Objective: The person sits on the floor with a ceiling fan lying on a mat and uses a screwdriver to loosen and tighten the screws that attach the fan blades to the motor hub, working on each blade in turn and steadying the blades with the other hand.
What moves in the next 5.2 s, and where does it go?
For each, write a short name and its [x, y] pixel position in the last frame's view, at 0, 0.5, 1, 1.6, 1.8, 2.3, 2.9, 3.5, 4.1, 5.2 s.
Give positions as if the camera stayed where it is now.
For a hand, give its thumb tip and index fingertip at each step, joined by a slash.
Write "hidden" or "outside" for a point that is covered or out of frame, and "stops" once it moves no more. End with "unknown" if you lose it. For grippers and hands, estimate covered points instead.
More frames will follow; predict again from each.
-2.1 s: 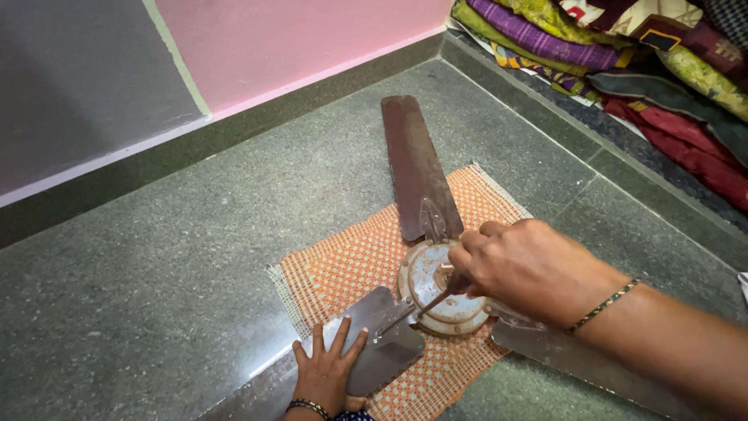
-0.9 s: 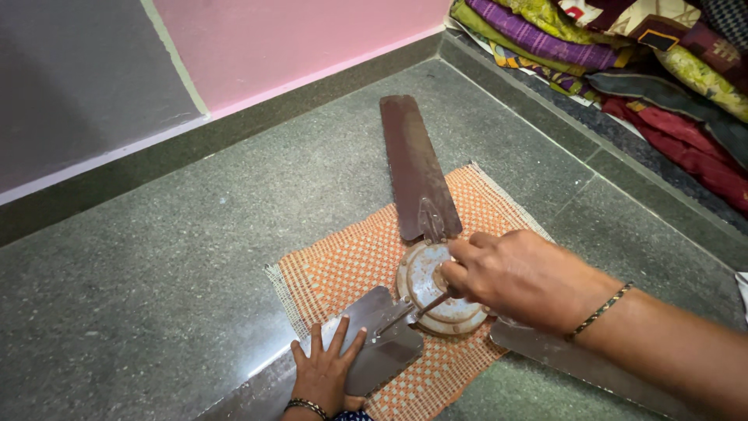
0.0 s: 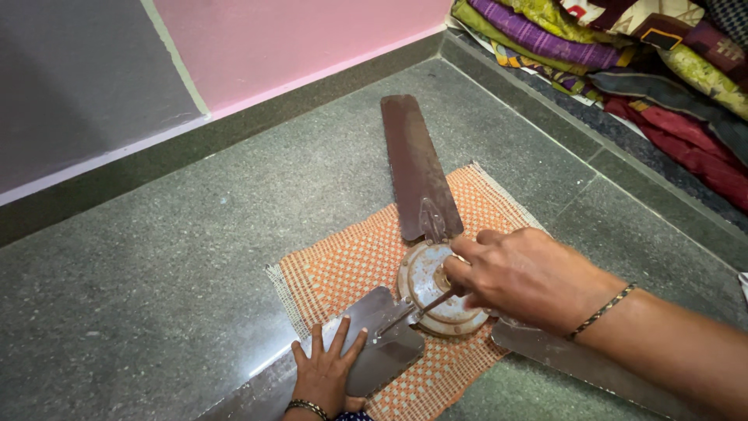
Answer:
screwdriver with dark brown handle: [450, 292] [448, 295] [446, 292] [447, 293] [450, 292] [451, 297] [445, 298] [444, 307] [442, 298] [457, 284]
right hand: [476, 288]/[469, 269] [480, 288]/[462, 272] [480, 285]/[462, 267] [480, 287]/[467, 274] [481, 287]/[465, 271] [486, 292]/[466, 280] [496, 301]/[461, 282] [485, 325]/[470, 318] [481, 311]/[461, 298] [503, 288]/[483, 272]

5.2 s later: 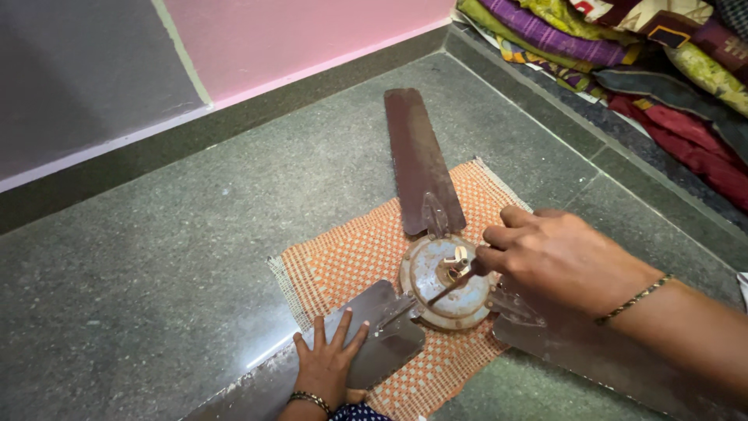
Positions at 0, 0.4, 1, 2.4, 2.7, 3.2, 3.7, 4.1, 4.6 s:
screwdriver with dark brown handle: [465, 277] [446, 269] [438, 271] [440, 264] [439, 266] [446, 261] [430, 271] [444, 264] [432, 269]
right hand: [512, 281]/[491, 265] [488, 275]/[459, 260] [476, 278]/[455, 265] [471, 273]/[455, 263] [470, 270]/[457, 262] [475, 252]/[456, 237] [460, 273]/[448, 269] [479, 253]/[461, 244] [463, 273]/[452, 270]

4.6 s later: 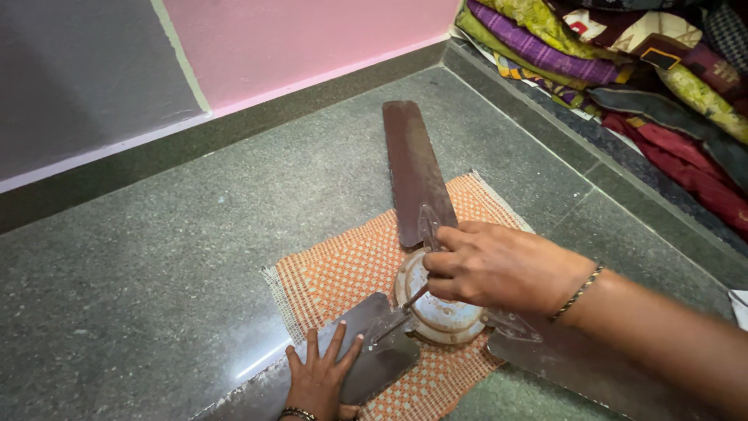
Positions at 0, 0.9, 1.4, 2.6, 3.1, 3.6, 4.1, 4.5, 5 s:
screwdriver with dark brown handle: [428, 285] [435, 285] [432, 282] [438, 286] [437, 287] [431, 291] [430, 286] [443, 276] [438, 289]
right hand: [459, 290]/[449, 287] [441, 280]/[450, 257] [444, 277]/[441, 256] [455, 277]/[451, 256] [464, 272]/[450, 251] [456, 288]/[442, 275] [459, 272]/[444, 261] [460, 261]/[474, 236] [437, 284]/[471, 261]

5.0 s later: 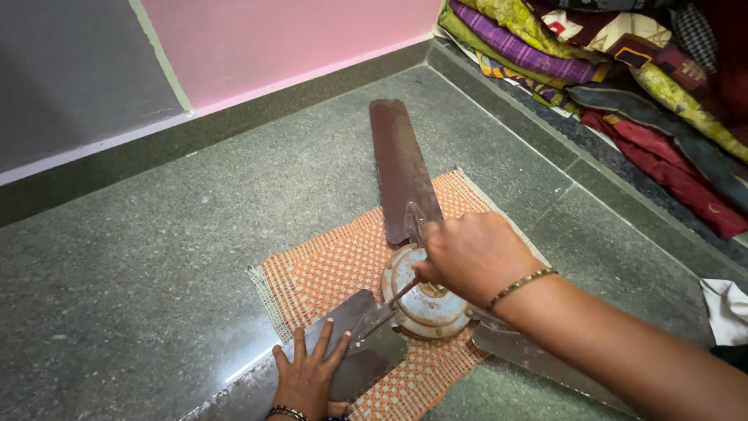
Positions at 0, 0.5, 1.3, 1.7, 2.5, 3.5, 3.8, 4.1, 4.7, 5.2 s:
right hand: [419, 274]/[451, 251] [440, 269]/[425, 263] [437, 270]/[414, 254] [423, 289]/[443, 270] [447, 266]/[451, 256] [441, 270]/[422, 258] [454, 276]/[421, 260] [448, 276]/[437, 244] [456, 282]/[432, 258] [433, 260]/[452, 234]

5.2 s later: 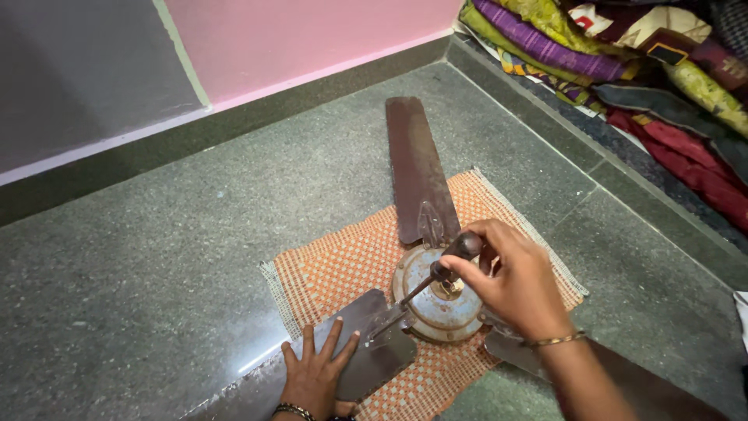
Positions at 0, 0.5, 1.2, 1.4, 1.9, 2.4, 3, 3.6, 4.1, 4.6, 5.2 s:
screwdriver with dark brown handle: [435, 275] [439, 286] [438, 277] [445, 273] [436, 279] [436, 277] [422, 287] [430, 281] stops
right hand: [445, 262]/[466, 236] [464, 297]/[445, 262] [447, 252]/[465, 235] [469, 255]/[474, 233] [462, 274]/[457, 242] [452, 263]/[463, 231] [438, 287]/[438, 246] [443, 277]/[452, 240] [437, 278]/[445, 244] [438, 276]/[446, 244] [434, 274]/[441, 242]

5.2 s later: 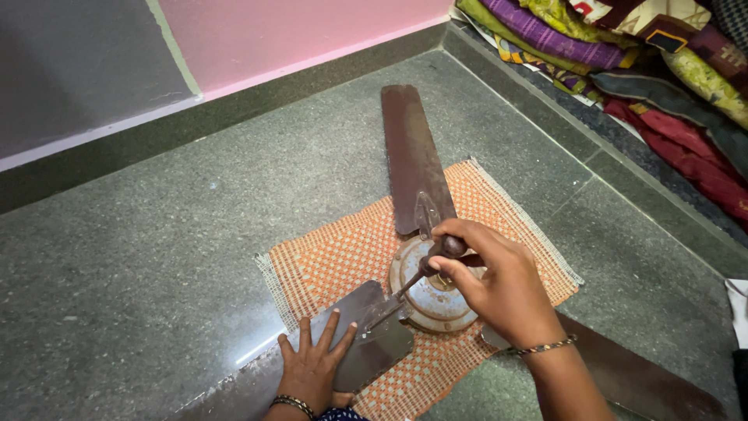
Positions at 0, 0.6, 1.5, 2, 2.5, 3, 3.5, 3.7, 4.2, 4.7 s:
screwdriver with dark brown handle: [424, 270] [433, 268] [443, 271] [444, 272] [437, 265] [437, 264] [449, 279] [448, 277] [449, 273] [442, 272]
right hand: [433, 263]/[440, 231] [445, 255]/[455, 226] [476, 214]/[469, 244] [475, 233]/[475, 257] [440, 231]/[458, 225] [477, 264]/[438, 259] [496, 282]/[465, 267] [490, 279]/[453, 267] [480, 266]/[467, 260] [468, 261]/[460, 255]

